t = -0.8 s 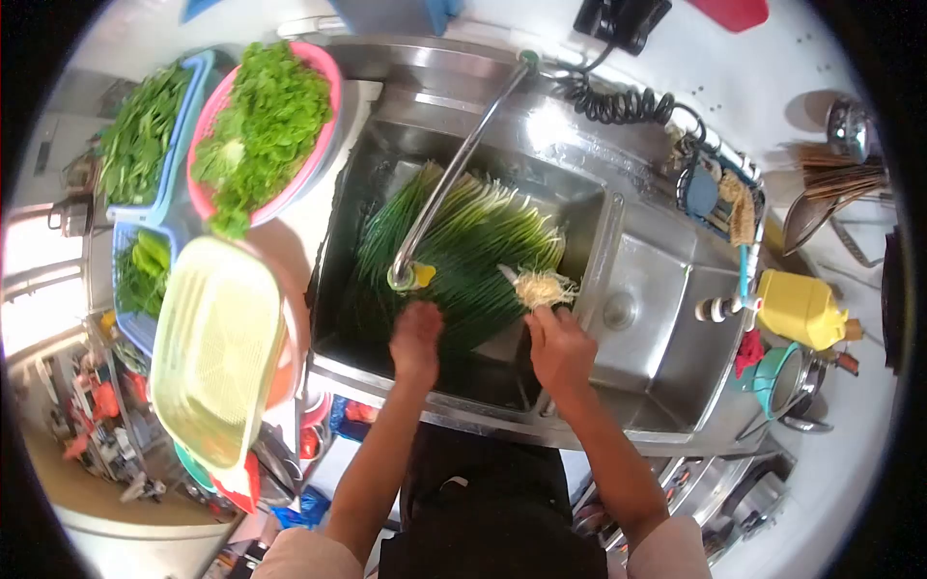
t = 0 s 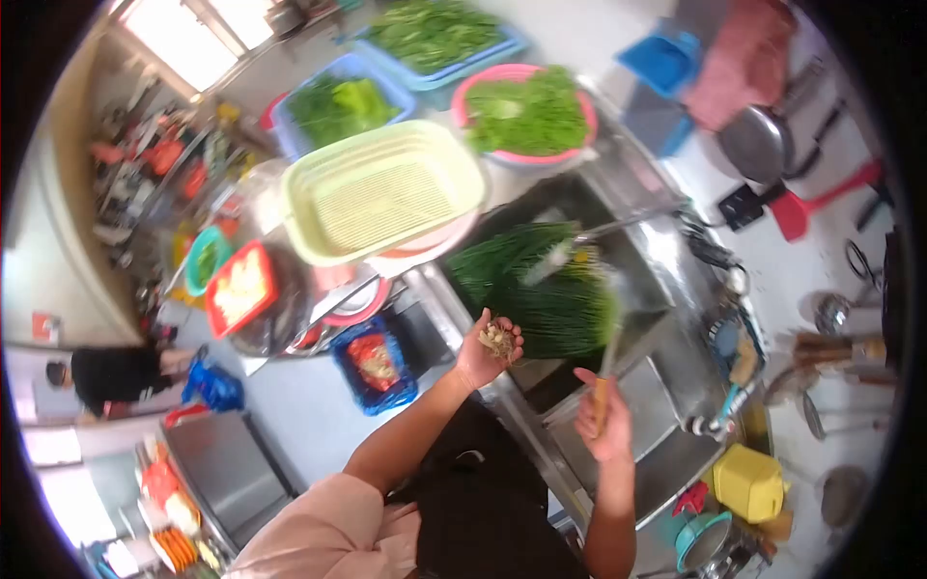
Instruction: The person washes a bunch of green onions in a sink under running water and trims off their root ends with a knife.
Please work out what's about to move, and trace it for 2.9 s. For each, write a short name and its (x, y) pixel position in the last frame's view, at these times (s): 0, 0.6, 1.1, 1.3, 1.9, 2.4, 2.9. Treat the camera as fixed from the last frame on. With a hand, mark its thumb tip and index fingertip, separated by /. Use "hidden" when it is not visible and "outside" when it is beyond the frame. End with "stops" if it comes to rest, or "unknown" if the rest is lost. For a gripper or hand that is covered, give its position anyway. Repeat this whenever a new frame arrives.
wooden-handled knife: (605, 376) (587, 375) (574, 342) (562, 319) hidden hidden (587, 341)
clump of green onion root ends: (497, 340) (375, 361) stops
bunch of green onions: (543, 289) (543, 289) (543, 289) (542, 273) (550, 270) (567, 288) (557, 297)
left hand: (484, 311)/(502, 327) (321, 357)/(341, 356) (495, 275)/(508, 281) (547, 273)/(543, 266) (562, 231)/(562, 239) (582, 263)/(583, 262) (571, 306)/(570, 291)
right hand: (614, 377)/(581, 374) (589, 372)/(569, 374) (580, 330)/(559, 332) (574, 301)/(555, 302) (540, 282)/(537, 279) (544, 325)/(541, 309) (581, 359)/(592, 350)

